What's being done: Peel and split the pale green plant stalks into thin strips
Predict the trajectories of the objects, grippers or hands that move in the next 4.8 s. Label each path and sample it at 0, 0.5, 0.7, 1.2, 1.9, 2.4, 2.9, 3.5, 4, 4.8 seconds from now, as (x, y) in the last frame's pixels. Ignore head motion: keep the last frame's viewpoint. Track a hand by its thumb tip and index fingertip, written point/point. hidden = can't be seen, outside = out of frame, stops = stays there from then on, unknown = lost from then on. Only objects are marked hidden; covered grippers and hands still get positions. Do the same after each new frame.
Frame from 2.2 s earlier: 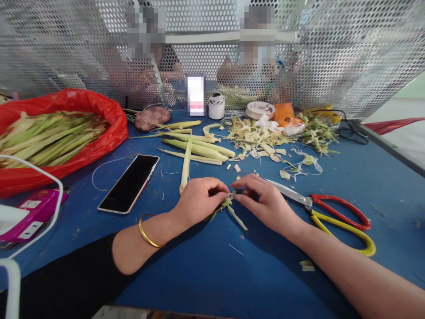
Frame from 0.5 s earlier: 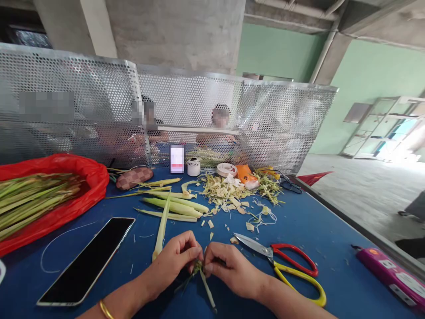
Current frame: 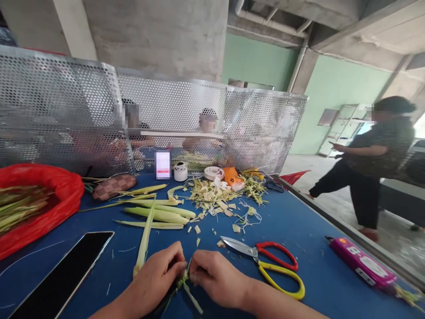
small woven leaf figure: (183, 279) (185, 277) (188, 262) (190, 256) (186, 265) (183, 266) (175, 262) (168, 252) (162, 248) (165, 253)
red and yellow handled scissors: (256, 254) (256, 254) (256, 254) (256, 254) (256, 254) (256, 254) (258, 257) (245, 266) (208, 283) (204, 284)
left hand: (186, 260)/(181, 271) (192, 255)/(185, 264) (186, 243)/(182, 240) (198, 257)/(197, 256) (191, 260)/(194, 266) (188, 267)/(187, 273) (184, 258)/(179, 268) (176, 244)/(172, 259) (170, 239)/(168, 255) (174, 244)/(174, 258)
right hand: (198, 278)/(195, 282) (187, 279)/(195, 284) (192, 263)/(197, 267) (202, 249)/(202, 255) (200, 251)/(202, 259) (202, 244)/(204, 250) (285, 272)/(264, 252) (246, 287)/(236, 261) (208, 305)/(202, 281) (200, 305)/(199, 282)

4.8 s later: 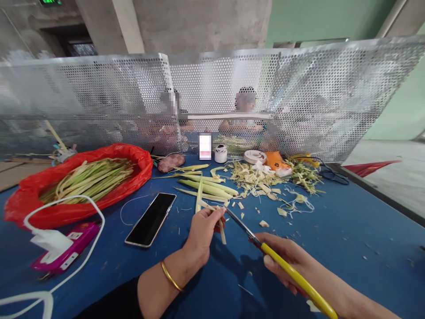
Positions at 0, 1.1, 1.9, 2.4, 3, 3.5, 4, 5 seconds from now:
small woven leaf figure: (218, 213) (208, 199) (207, 199) (209, 200) (211, 202) (212, 203) (214, 206) (214, 205)
red and yellow handled scissors: (257, 242) (273, 241) (238, 246) (238, 246) (238, 246) (238, 246) (238, 248) (294, 267)
left hand: (226, 208)/(226, 218) (210, 191)/(214, 196) (209, 196)/(213, 197) (211, 196)/(214, 200) (213, 199)/(216, 203) (214, 199)/(217, 202) stops
right hand: (259, 253)/(247, 241) (273, 253)/(266, 236) (229, 207)/(226, 206) (241, 204)/(242, 207) (227, 243)/(212, 222) (248, 237)/(232, 217) (242, 240)/(227, 227) (307, 272)/(283, 257)

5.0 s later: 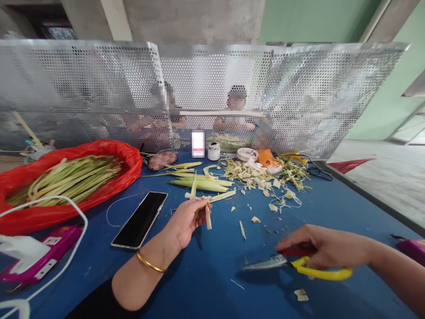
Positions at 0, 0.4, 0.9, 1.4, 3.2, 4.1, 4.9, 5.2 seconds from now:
small woven leaf figure: (207, 204) (206, 203) (209, 206) (210, 207) (220, 216) stops
red and yellow handled scissors: (284, 261) (282, 203) (281, 209) (291, 214) hidden (284, 229) stops
tangled white string: (286, 200) (286, 200) (286, 200) (286, 200) (286, 200) (294, 197) (329, 217) (329, 217)
left hand: (207, 200)/(212, 200) (207, 200)/(212, 200) (209, 203)/(214, 203) (212, 204)/(216, 204) (222, 214)/(227, 215) stops
right hand: (296, 265)/(274, 252) (282, 208)/(271, 203) (290, 213)/(277, 209) (297, 219)/(282, 213) unknown

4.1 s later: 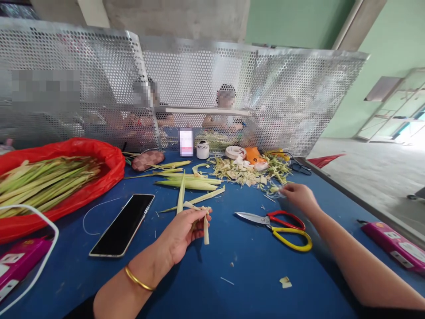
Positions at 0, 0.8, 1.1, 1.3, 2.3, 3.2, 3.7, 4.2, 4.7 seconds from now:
small woven leaf figure: (205, 214) (207, 214) (208, 215) (208, 216) (209, 217) (210, 218) (212, 217) (208, 217) (220, 217)
tangled white string: (278, 192) (306, 208) stops
squarish pale leaf scrap: (286, 283) (286, 283) (286, 283) (286, 283) (286, 283) (286, 283) (281, 286) (234, 229) hidden
left hand: (207, 210)/(212, 212) (209, 212)/(214, 212) (210, 212)/(214, 213) (211, 213)/(216, 214) (212, 215)/(216, 216) (214, 214)/(217, 215) (214, 215)/(218, 216) (209, 209)/(215, 212) (223, 217)/(224, 213)
right hand: (281, 187)/(285, 191) (281, 194)/(283, 187) (250, 183)/(251, 179) (254, 183)/(254, 179) (260, 193)/(261, 194) (272, 226)/(273, 227) (273, 279)/(280, 287) (245, 227)/(241, 228) (223, 224)/(226, 231)

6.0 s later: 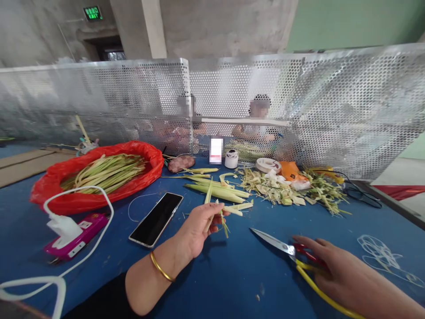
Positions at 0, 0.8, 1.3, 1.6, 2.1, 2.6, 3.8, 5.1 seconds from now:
small woven leaf figure: (220, 211) (223, 212) (226, 216) (225, 215) (225, 217) (225, 216) (232, 223) (236, 228)
red and yellow handled scissors: (302, 257) (275, 254) (276, 254) (274, 251) (273, 253) (275, 254) (282, 244) (278, 255)
left hand: (225, 203)/(226, 211) (231, 213)/(228, 211) (235, 220)/(232, 217) (233, 217)/(229, 215) (232, 216)/(229, 216) (231, 216)/(229, 215) (234, 213)/(230, 215) (239, 218)/(234, 221)

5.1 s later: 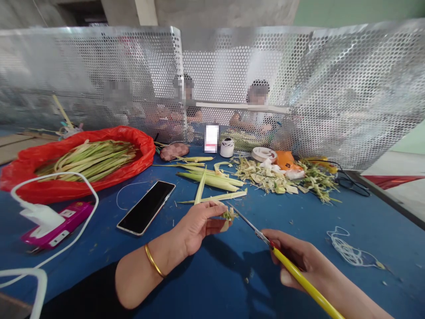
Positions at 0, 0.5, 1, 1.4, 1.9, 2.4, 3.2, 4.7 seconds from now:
small woven leaf figure: (228, 216) (229, 225) (228, 232) (228, 232) (227, 230) (227, 230) (231, 218) (227, 204)
red and yellow handled scissors: (268, 242) (265, 240) (265, 243) (268, 245) (266, 244) (267, 244) (275, 226) (284, 228)
left hand: (230, 207)/(225, 209) (233, 215)/(235, 216) (236, 222)/(238, 221) (238, 222)/(236, 219) (234, 220)/(235, 219) (233, 219)/(233, 219) (230, 207)/(227, 208) (235, 215)/(234, 217)
right hand: (270, 271)/(255, 233) (266, 274)/(257, 232) (269, 269)/(257, 231) (270, 267)/(258, 235) (270, 267)/(259, 236) (269, 267)/(259, 238) (279, 230)/(279, 227) (221, 205)/(233, 215)

